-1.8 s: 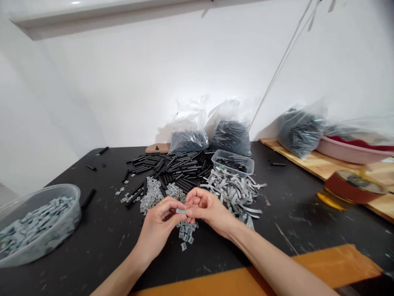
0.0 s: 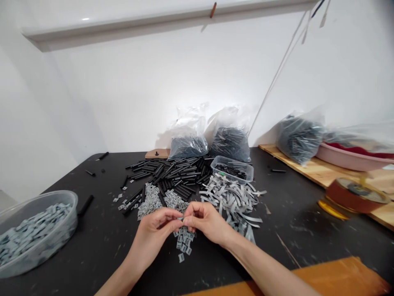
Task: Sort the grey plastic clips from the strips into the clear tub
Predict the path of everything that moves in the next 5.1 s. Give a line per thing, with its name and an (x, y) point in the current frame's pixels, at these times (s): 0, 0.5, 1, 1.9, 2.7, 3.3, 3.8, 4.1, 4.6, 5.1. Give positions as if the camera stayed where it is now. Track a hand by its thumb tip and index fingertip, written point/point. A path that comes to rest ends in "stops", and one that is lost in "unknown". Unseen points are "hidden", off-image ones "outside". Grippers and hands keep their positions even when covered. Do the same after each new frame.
short grey strip: hidden hidden hidden (205, 193) (199, 200) (184, 211) stops
left hand: (182, 220)/(182, 218) (156, 207)/(157, 207) (148, 217)/(152, 216) (148, 229)/(156, 229) (176, 220)/(178, 219) (182, 210)/(184, 207) (187, 215)/(188, 212) (184, 211)/(184, 208) (180, 210)/(180, 204) (184, 212)/(184, 207)
right hand: (182, 220)/(187, 221) (195, 204)/(197, 207) (212, 197)/(210, 201) (204, 198)/(202, 195) (200, 197)/(199, 201) (185, 213)/(186, 215) (185, 214)/(186, 213) (187, 208)/(187, 210) (189, 208)/(186, 206) (187, 213)/(187, 208)

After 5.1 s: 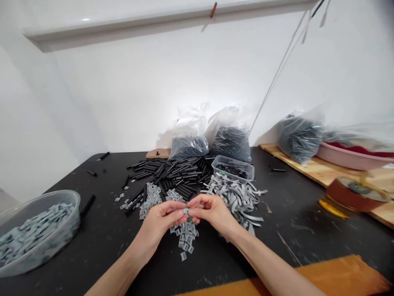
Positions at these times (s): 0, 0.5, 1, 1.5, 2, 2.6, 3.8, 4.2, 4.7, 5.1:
small grey plastic clip: (186, 210) (189, 216) (188, 216) (189, 220) (190, 219) (187, 221) (187, 213) (186, 211) (186, 211) (188, 214)
short grey strip: (188, 211) (192, 216) (196, 216) (191, 222) (191, 220) (188, 222) (187, 214) (184, 210) (185, 210) (185, 213)
left hand: (185, 211)/(186, 206) (190, 216)/(190, 212) (186, 216)/(187, 213) (188, 219)/(189, 214) (189, 219)/(191, 216) (190, 218)/(187, 216) (187, 212)/(186, 208) (185, 207)/(181, 205) (188, 212)/(187, 207) (190, 214)/(191, 213)
right hand: (190, 212)/(189, 208) (190, 217)/(191, 209) (195, 220)/(191, 217) (194, 223)/(192, 220) (193, 220)/(193, 219) (190, 223)/(188, 219) (190, 220)/(189, 217) (188, 213)/(191, 209) (190, 215)/(191, 206) (190, 217)/(192, 208)

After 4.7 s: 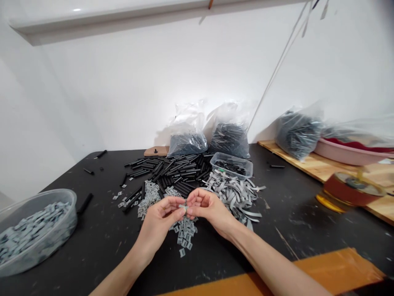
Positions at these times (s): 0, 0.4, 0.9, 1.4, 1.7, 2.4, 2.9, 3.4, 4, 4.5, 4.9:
short grey strip: (183, 207) (183, 210) (187, 211) (190, 212) (188, 215) (179, 208) (182, 207) (182, 207) hidden hidden hidden
left hand: (187, 209)/(186, 204) (188, 211)/(190, 210) (185, 208)/(186, 206) (187, 213)/(187, 213) (187, 212)/(186, 218) (176, 203)/(175, 212) (178, 204)/(178, 211) (182, 205)/(181, 211) (170, 197)/(171, 197) (123, 201)/(124, 191) (169, 227)/(172, 233)
right hand: (188, 212)/(190, 203) (188, 214)/(190, 205) (192, 214)/(193, 204) (192, 216)/(197, 204) (190, 221)/(195, 206) (185, 211)/(180, 206) (184, 210)/(179, 208) (186, 209)/(188, 209) (195, 204)/(196, 206) (202, 205)/(199, 201) (203, 195)/(202, 198)

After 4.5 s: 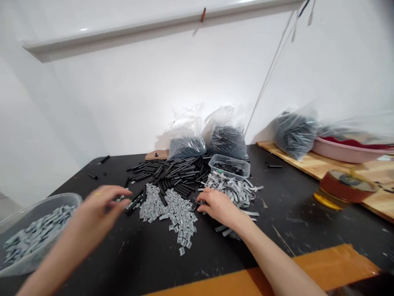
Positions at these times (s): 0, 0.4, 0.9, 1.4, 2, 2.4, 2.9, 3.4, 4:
short grey strip: hidden hidden (182, 217) (181, 218) (181, 220) (180, 219) (186, 219) (182, 226) (183, 225)
left hand: (125, 203)/(126, 194) (169, 227)/(172, 233) (176, 216)/(176, 213) (177, 216)/(177, 213) (179, 219)/(179, 216) (180, 215)/(181, 215) (178, 217)/(175, 216) (179, 219)/(174, 220) (181, 221)/(174, 223)
right hand: (200, 205)/(198, 202) (202, 196)/(201, 199) (183, 216)/(185, 220) (183, 216)/(184, 221) (182, 219)/(183, 220) (181, 220)/(185, 213) (188, 218)/(181, 217) (186, 225)/(184, 223) (186, 228)/(186, 223)

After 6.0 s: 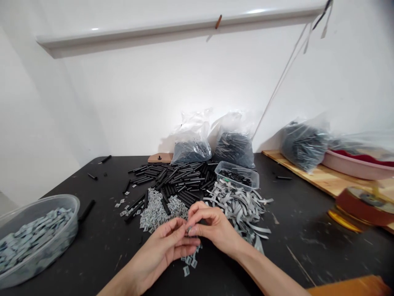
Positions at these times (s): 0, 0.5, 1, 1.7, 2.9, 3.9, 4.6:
small grey plastic clip: (187, 231) (187, 237) (186, 246) (187, 242) (185, 233) stops
short grey strip: (187, 231) (187, 237) (181, 241) (180, 240) (183, 232) stops
left hand: (186, 225)/(190, 228) (188, 236)/(189, 226) (189, 252)/(190, 245) (189, 245)/(187, 235) (187, 235)/(188, 230) (187, 231)/(185, 230) (187, 231)/(188, 230)
right hand: (189, 233)/(188, 229) (190, 238)/(187, 234) (189, 250)/(187, 249) (189, 240)/(188, 239) (188, 238)/(188, 236) (186, 233)/(188, 229) (190, 236)/(191, 222)

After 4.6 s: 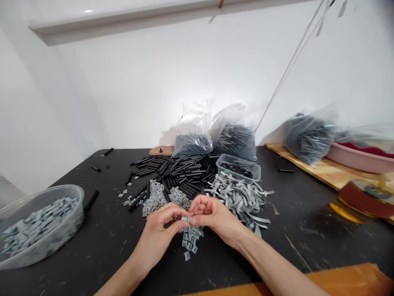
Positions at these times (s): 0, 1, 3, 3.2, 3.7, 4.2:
left hand: (188, 220)/(189, 218) (189, 224)/(191, 221) (151, 206)/(153, 202) (171, 214)/(174, 216) (162, 210)/(168, 208) unknown
right hand: (191, 224)/(192, 212) (192, 224)/(196, 212) (214, 192)/(212, 194) (214, 193)/(211, 194) (213, 190)/(210, 192) (208, 194)/(205, 195)

